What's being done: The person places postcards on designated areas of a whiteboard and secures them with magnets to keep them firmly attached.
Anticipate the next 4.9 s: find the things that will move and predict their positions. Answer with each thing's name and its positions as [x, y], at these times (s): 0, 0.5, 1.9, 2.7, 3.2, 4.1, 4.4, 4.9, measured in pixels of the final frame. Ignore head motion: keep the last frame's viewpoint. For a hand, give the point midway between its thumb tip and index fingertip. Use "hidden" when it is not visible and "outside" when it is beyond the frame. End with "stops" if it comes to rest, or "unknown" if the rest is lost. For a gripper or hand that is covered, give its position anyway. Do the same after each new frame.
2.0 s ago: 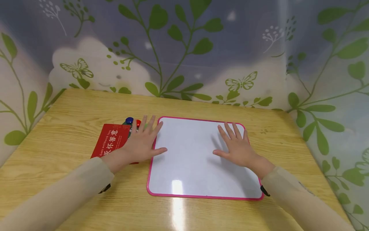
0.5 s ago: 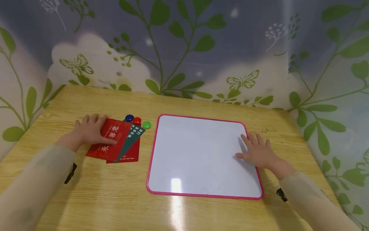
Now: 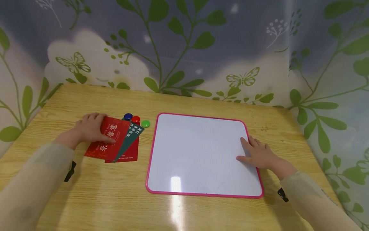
red postcard with gold pattern: [108, 139] [107, 139] [149, 140] [173, 146] stops
left hand: [114, 126] [108, 120] [144, 119] [166, 125] [161, 121] [143, 119] stops
right hand: [235, 146] [236, 146] [235, 146] [236, 146] [233, 145] [189, 147] [177, 158] [177, 159]

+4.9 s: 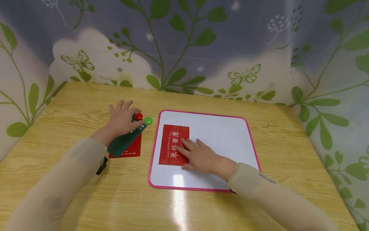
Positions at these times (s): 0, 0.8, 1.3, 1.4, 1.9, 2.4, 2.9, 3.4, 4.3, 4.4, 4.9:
dark green postcard: [123, 142] [123, 142] [123, 142] [123, 142] [123, 142] [123, 142] [123, 142] [123, 142] [126, 134] stops
green round magnet: [148, 121] [148, 120] [148, 120] [148, 120] [156, 120] [163, 124] [171, 128] stops
left hand: [143, 117] [149, 120] [149, 121] [150, 120] [158, 122] unknown

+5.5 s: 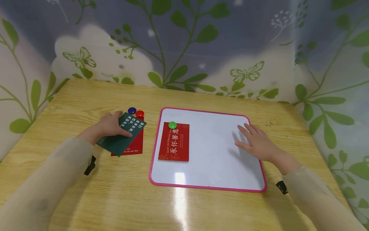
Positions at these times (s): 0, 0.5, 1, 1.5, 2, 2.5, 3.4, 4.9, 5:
dark green postcard: [122, 135] [119, 135] [119, 135] [123, 139] [124, 137] [135, 132] [182, 133] [204, 141] [205, 140]
left hand: [130, 123] [130, 121] [125, 116] [122, 117] [121, 115] [130, 110] [174, 111] [194, 118] [194, 118]
right hand: [234, 135] [240, 146] [240, 146] unknown

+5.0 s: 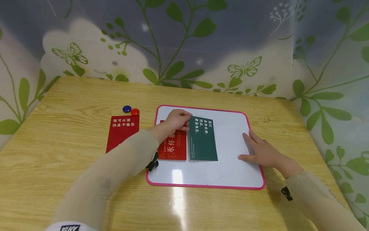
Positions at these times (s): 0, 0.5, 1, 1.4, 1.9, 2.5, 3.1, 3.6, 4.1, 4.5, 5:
left hand: [191, 116] [190, 114] [184, 110] [174, 107] [162, 109] unknown

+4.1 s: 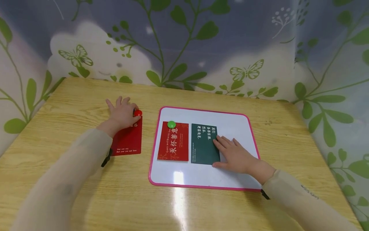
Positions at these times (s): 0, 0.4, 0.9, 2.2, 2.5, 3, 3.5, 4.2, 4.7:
red round magnet: [138, 113] [138, 113] [140, 112] [160, 112] [171, 113] [190, 117] [201, 120] [204, 124] [204, 125]
left hand: [140, 113] [139, 113] [142, 113] [162, 114] [172, 114] [189, 117] [200, 120] [204, 124] [204, 125]
right hand: [211, 150] [212, 151] [209, 155] [208, 161] unknown

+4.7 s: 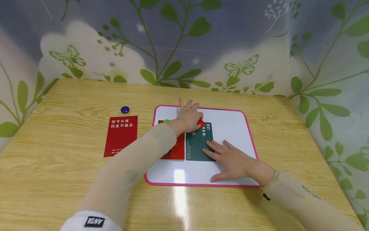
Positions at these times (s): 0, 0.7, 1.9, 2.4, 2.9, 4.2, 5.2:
plain red postcard with white text: [121, 135] [121, 135] [121, 135] [112, 136] [113, 135] [112, 131] [114, 130]
left hand: [200, 123] [183, 113] [118, 126] [118, 128] [117, 126] [113, 116] [118, 110]
right hand: [206, 162] [206, 147] [217, 142] [218, 143] [225, 142] unknown

